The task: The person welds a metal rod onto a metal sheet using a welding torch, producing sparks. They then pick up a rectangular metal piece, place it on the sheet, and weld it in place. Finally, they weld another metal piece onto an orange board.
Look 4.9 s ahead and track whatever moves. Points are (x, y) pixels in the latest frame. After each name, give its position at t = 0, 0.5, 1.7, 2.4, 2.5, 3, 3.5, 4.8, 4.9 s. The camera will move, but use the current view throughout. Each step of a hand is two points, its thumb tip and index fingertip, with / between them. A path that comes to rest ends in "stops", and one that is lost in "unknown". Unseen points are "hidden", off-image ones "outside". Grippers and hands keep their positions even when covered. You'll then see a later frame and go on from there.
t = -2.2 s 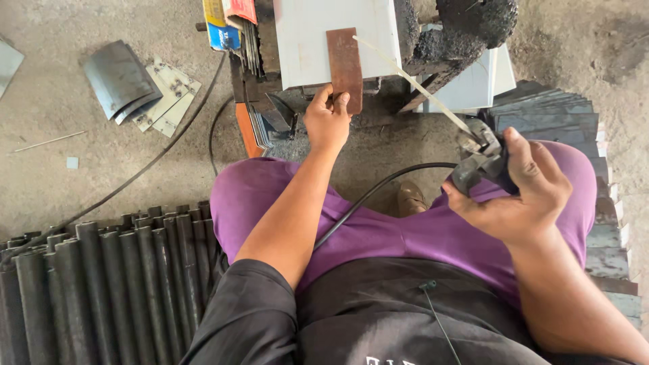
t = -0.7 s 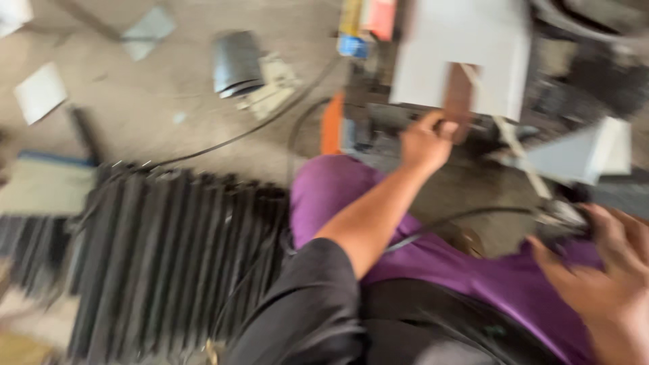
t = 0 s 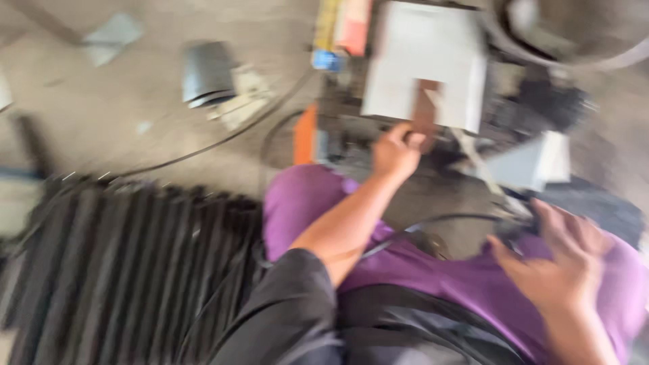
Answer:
welding electrode holder with rod: (517, 223) (511, 216) (505, 215) (529, 210) (523, 210) (530, 210) (514, 212) (578, 200) (578, 199)
left hand: (421, 134)/(415, 126) (408, 132)/(399, 125) (410, 130)/(392, 135) (410, 129)/(393, 137) (410, 129)/(393, 137) (408, 130)/(392, 139) (410, 130)/(392, 143) stops
right hand: (496, 238)/(538, 206) (494, 235)/(537, 202) (494, 233)/(528, 199) (498, 223)/(557, 193) (495, 226)/(550, 194) (499, 226)/(555, 196) (493, 229)/(539, 198) (526, 213)/(571, 192) (530, 213)/(575, 187)

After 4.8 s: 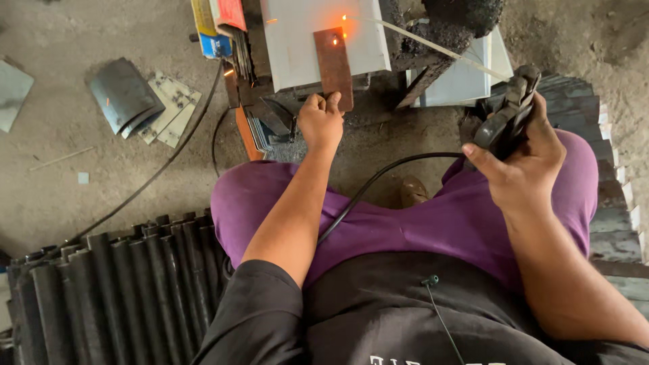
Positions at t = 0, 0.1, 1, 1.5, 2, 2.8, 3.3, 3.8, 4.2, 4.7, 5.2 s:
welding electrode holder with rod: (507, 114) (508, 112) (504, 116) (503, 112) (503, 112) (494, 115) (461, 141) (448, 158) (491, 115) (497, 109) (505, 105)
left hand: (338, 92)/(326, 112) (338, 92)/(325, 113) (337, 90)/(324, 113) (338, 90)/(324, 113) (336, 92)/(325, 113) (337, 92)/(328, 110) (340, 92)/(324, 114) (338, 92)/(326, 112) (337, 92)/(325, 111) (335, 89)/(328, 98) (336, 91)/(328, 102)
right hand: (462, 145)/(499, 107) (465, 143)/(503, 100) (464, 143)/(505, 93) (464, 143)/(503, 92) (465, 142)/(505, 88) (455, 145)/(493, 96) (444, 162)/(476, 123) (442, 168)/(458, 138) (455, 145)/(486, 103) (461, 143)/(494, 100) (469, 139)/(499, 101)

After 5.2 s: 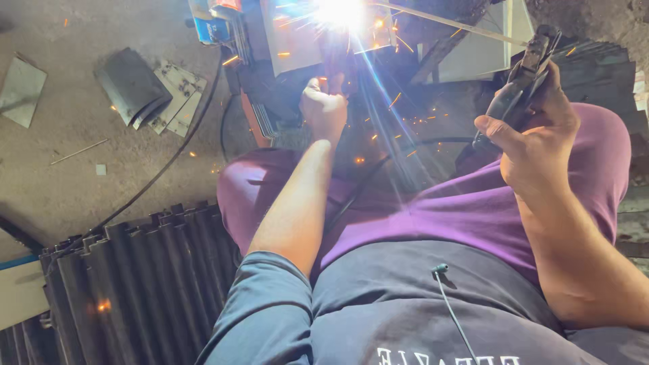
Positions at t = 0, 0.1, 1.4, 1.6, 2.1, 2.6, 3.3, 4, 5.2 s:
welding electrode holder with rod: (520, 83) (522, 82) (490, 110) (485, 113) (470, 123) (465, 122) (556, 67) (308, 222) (288, 193)
rusty rectangular metal strip: (336, 51) (336, 51) (338, 54) (338, 52) (337, 54) (334, 55) (328, 50) (328, 55) (330, 66)
left hand: (340, 77)/(332, 89) (340, 75)/(331, 90) (341, 74)/(330, 94) (342, 74)/(330, 92) (340, 73)/(330, 93) (341, 74)/(329, 93) (339, 78)/(325, 93) (352, 90)/(351, 117) (358, 87)/(353, 107)
right hand: (481, 122)/(513, 80) (480, 123)/(512, 85) (457, 139)/(500, 84) (454, 140)/(497, 89) (452, 145)/(484, 100) (451, 145)/(481, 102) (516, 95)/(541, 67) (335, 249)/(310, 211) (309, 218)/(286, 181)

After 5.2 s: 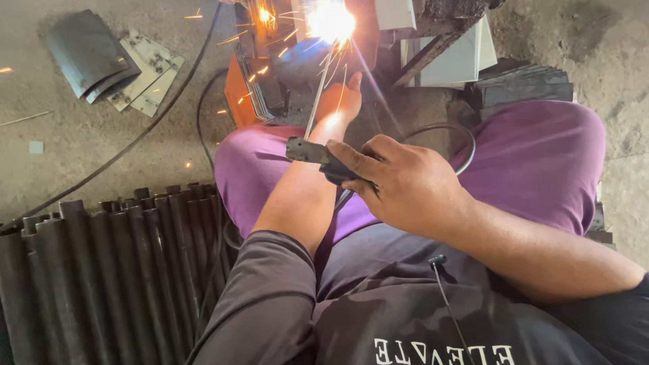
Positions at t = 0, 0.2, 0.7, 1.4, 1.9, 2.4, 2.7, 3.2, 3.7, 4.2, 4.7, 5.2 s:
welding electrode holder with rod: (330, 160) (328, 162) (328, 159) (333, 156) (336, 148) (335, 147) (337, 146) (351, 138) (572, 69) (526, 83) (525, 80) (516, 78)
left hand: (357, 74)/(344, 95) (359, 76)/(345, 94) (382, 109)/(363, 114) (384, 113)/(366, 118) (383, 112)/(366, 115) (382, 114)/(364, 120) (380, 116)/(363, 119) (376, 116)/(366, 75) (365, 123)/(352, 69) (364, 123)/(347, 69) (368, 123)/(348, 68) (358, 124)/(341, 88)
right hand: (348, 188)/(332, 146) (349, 190)/(332, 148) (346, 189)/(331, 144) (345, 185)/(333, 141) (349, 182)/(339, 131) (350, 180)/(338, 128) (351, 177)/(342, 125) (369, 165)/(368, 115) (540, 88)/(562, 59) (482, 117)/(538, 63) (496, 109)/(525, 64) (476, 113)/(526, 63)

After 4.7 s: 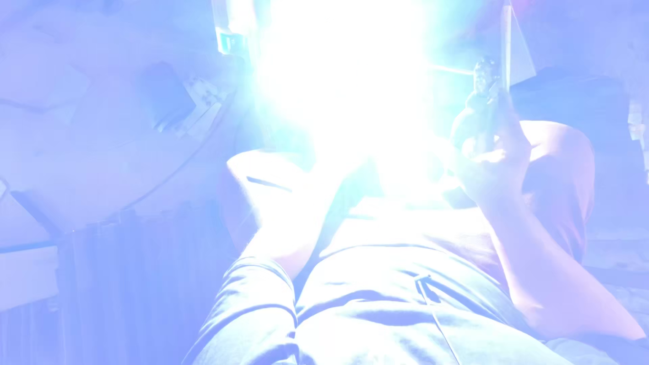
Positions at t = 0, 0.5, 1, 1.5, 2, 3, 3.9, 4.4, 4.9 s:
welding electrode holder with rod: (481, 106) (475, 105) (473, 103) (469, 102) (470, 105) (463, 108) (407, 105) (304, 152) (302, 140)
left hand: (367, 147)/(345, 100) (362, 149)/(346, 116) (364, 149)/(353, 140) (365, 151)/(352, 139) (366, 154)/(353, 141) (364, 150)/(357, 140) (411, 178)/(416, 157) (411, 155)/(428, 136) (411, 158)/(429, 141)
right hand: (449, 136)/(485, 90) (438, 139)/(486, 89) (438, 137)/(471, 98) (435, 139)/(481, 86) (436, 140)/(475, 91) (431, 142)/(478, 86) (390, 134)/(413, 89) (310, 173)/(299, 134) (312, 165)/(299, 127)

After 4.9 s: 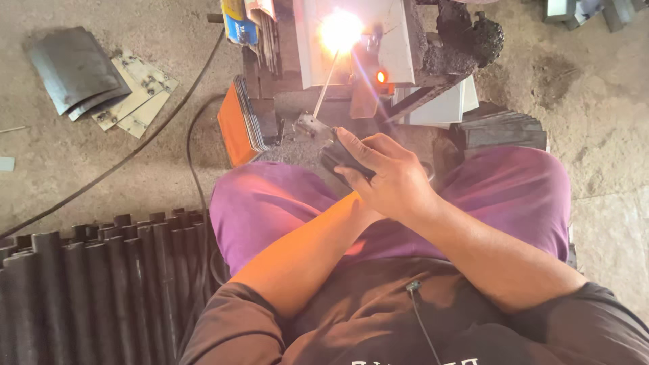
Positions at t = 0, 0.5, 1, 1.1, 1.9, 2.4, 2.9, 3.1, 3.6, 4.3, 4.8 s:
welding electrode holder with rod: (338, 148) (338, 146) (337, 144) (338, 145) (339, 144) (339, 143) (341, 141) (345, 159) (350, 159) (348, 153) (506, 102)
left hand: (421, 172)/(431, 155) (422, 171)/(432, 157) (424, 172)/(433, 159) (424, 172)/(434, 159) (424, 171)/(433, 160) (424, 171)/(432, 161) (422, 171)/(431, 162) (423, 172)/(431, 164) (420, 168)/(429, 161) (404, 161)/(420, 157) (414, 202)/(417, 184)
right hand: (343, 175)/(339, 133) (343, 170)/(341, 127) (342, 170)/(341, 126) (344, 170)/(343, 126) (344, 170)/(343, 125) (344, 170)/(344, 124) (348, 168)/(350, 124) (352, 183)/(352, 142) (356, 182)/(354, 141) (354, 177)/(354, 135) (519, 88)/(495, 97)

